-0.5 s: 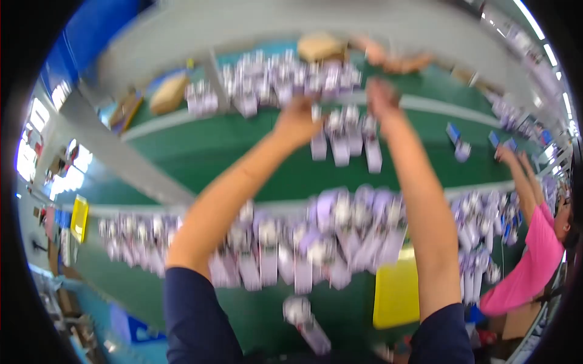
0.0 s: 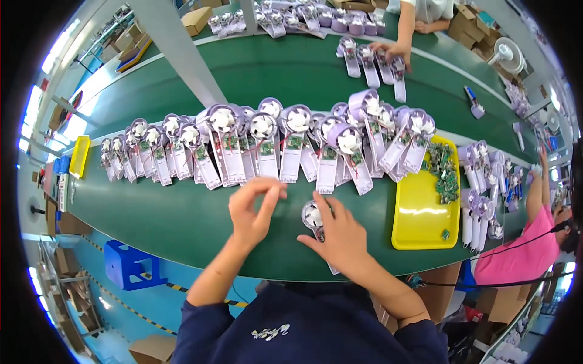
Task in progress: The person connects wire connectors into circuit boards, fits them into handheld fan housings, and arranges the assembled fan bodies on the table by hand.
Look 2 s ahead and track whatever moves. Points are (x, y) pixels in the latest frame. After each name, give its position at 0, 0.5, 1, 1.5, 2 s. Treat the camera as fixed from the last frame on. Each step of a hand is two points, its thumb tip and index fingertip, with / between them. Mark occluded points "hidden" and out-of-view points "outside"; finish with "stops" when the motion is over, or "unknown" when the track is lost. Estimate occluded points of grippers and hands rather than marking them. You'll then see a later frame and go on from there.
lilac handheld fan body: (319, 229) (363, 66) (357, 67) (353, 56) (353, 56)
lilac fan body with green circuit board: (228, 141) (228, 141) (228, 141) (228, 141) (240, 133)
left hand: (275, 187)/(278, 185) (249, 203)/(254, 203) (255, 210)/(257, 208) (239, 158)/(218, 145) (226, 136)/(218, 128)
right hand: (305, 235)/(319, 193) (335, 52)/(349, 27) (343, 56)/(358, 37) (256, 116)/(263, 86) (236, 136)/(257, 104)

